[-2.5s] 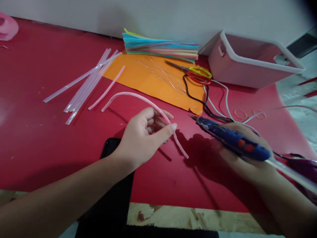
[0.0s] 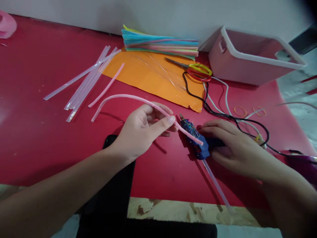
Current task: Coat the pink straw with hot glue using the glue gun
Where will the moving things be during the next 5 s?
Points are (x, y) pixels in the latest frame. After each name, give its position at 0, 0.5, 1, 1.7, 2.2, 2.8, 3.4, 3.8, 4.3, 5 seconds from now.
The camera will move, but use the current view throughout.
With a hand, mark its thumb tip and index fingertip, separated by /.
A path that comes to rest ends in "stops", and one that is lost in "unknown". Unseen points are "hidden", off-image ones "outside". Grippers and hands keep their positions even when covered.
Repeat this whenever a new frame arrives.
long curved pink straw: (146, 101) (148, 101) (148, 102) (151, 103) (151, 103) (153, 103) (155, 105) stops
blue hot glue gun: (197, 140) (249, 135) (242, 139) (235, 144) (234, 144) (232, 145) (231, 146) stops
left hand: (177, 118)/(169, 116) (178, 122)/(171, 118) (178, 124)/(170, 119) (181, 127)/(172, 123) (183, 129)/(174, 125) (186, 131)/(176, 127) (187, 131)/(177, 127) (190, 134)/(177, 128) (185, 134)/(179, 130) (185, 137)/(180, 133)
right hand: (215, 147)/(199, 134) (239, 142)/(228, 147) unknown

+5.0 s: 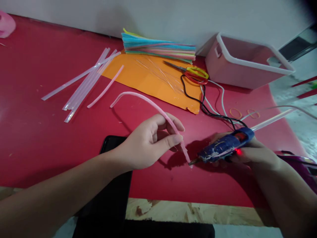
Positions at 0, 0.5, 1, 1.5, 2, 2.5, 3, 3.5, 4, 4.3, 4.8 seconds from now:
long curved pink straw: (157, 107) (160, 109) (160, 108) (159, 107) (159, 108) (159, 109) (160, 110) (162, 111) (153, 106) stops
blue hot glue gun: (225, 146) (224, 147) (223, 146) (222, 144) (221, 144) (222, 143) (221, 143) (222, 142) (234, 142) (228, 147) (225, 149)
left hand: (183, 137)/(178, 133) (185, 139)/(181, 135) (185, 139)/(181, 135) (185, 137)/(180, 134) (184, 138)/(180, 134) (185, 138)/(180, 134) (186, 140)/(180, 135) (187, 142)/(182, 137) (178, 129)/(172, 127) (180, 130)/(174, 127) (184, 132)/(175, 129)
right hand: (230, 159)/(209, 148) (228, 160)/(210, 151) (227, 161)/(211, 150) (224, 159)/(209, 151) (224, 158)/(212, 154) (225, 159)/(210, 152) (224, 158)/(212, 154) (224, 158)/(212, 152) (237, 159)/(218, 146) (234, 162)/(217, 152) (234, 163)/(216, 156)

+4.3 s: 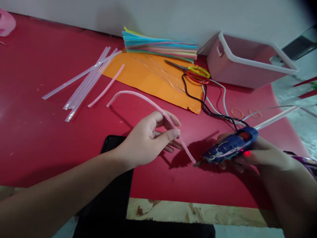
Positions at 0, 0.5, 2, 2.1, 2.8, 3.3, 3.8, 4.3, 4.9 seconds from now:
blue hot glue gun: (230, 147) (227, 149) (224, 144) (224, 144) (222, 144) (222, 144) (223, 142) (231, 142) (229, 145)
left hand: (182, 130)/(175, 127) (186, 132)/(177, 128) (190, 135)/(180, 132) (190, 135)/(180, 133) (191, 142)/(181, 135) (189, 140)/(181, 136) (189, 141)/(182, 137) (182, 131)/(175, 128) (180, 128)/(174, 126)
right hand: (236, 162)/(219, 152) (236, 163)/(218, 156) (233, 161)/(218, 154) (233, 160)/(217, 153) (232, 161)/(218, 157) (230, 159)/(216, 152) (230, 159)/(215, 153) (237, 159)/(218, 149) (236, 159)/(215, 147)

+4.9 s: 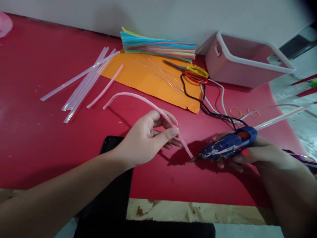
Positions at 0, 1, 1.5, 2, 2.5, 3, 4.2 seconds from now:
blue hot glue gun: (227, 145) (225, 144) (227, 146) (252, 167) (254, 170) (230, 138) (220, 139)
left hand: (178, 128)/(173, 126) (184, 132)/(177, 130) (185, 136)/(178, 133) (182, 132)/(175, 128) (181, 130)/(174, 127) (175, 125)/(171, 123) (179, 130)/(173, 129)
right hand: (234, 159)/(214, 147) (232, 158)/(216, 151) (231, 159)/(214, 150) (239, 163)/(223, 157) (236, 170)/(227, 160) (232, 152)/(222, 155) (223, 150)/(218, 159)

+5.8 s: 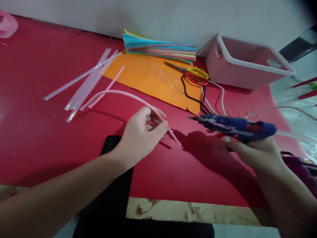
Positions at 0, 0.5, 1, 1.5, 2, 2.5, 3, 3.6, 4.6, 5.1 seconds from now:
long curved pink straw: (132, 96) (138, 102) (151, 111) (143, 112) (144, 115) (145, 114) (140, 114) (141, 114) (157, 112) (158, 114)
blue hot glue gun: (234, 128) (195, 137) (200, 139) stops
left hand: (168, 122)/(162, 120) (169, 118)/(161, 117) (189, 139)/(176, 134) (184, 127)/(176, 129) (182, 120)/(174, 126) (181, 119)/(174, 125) (185, 122)/(174, 125) (179, 116)/(172, 124) (184, 118)/(177, 122) (185, 122)/(179, 124)
right hand: (218, 136)/(217, 133) (218, 142)/(198, 132) (195, 163)/(201, 164) (203, 148)/(206, 157) (207, 150)/(211, 146) (215, 150)/(212, 155) (217, 145)/(224, 157) (228, 141)/(212, 148) (213, 161)/(211, 168) (216, 162)/(218, 176)

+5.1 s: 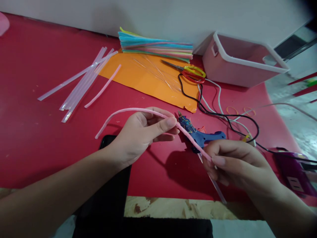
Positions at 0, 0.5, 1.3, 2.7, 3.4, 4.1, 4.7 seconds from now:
long curved pink straw: (154, 112) (151, 111) (150, 116) (170, 122) (168, 121) (165, 121) (164, 118)
blue hot glue gun: (196, 137) (196, 137) (196, 137) (200, 137) (232, 162) (228, 167) (223, 166)
left hand: (180, 119)/(174, 122) (180, 119)/(173, 121) (195, 150)/(191, 143) (176, 129)/(170, 125) (174, 123)/(166, 122) (167, 121)/(163, 120) (167, 121)/(163, 119)
right hand: (211, 159)/(214, 172) (203, 158)/(207, 174) (189, 169)/(192, 174) (210, 142)/(202, 131) (231, 166)/(212, 164) (234, 177)/(210, 167) (229, 175)/(211, 166)

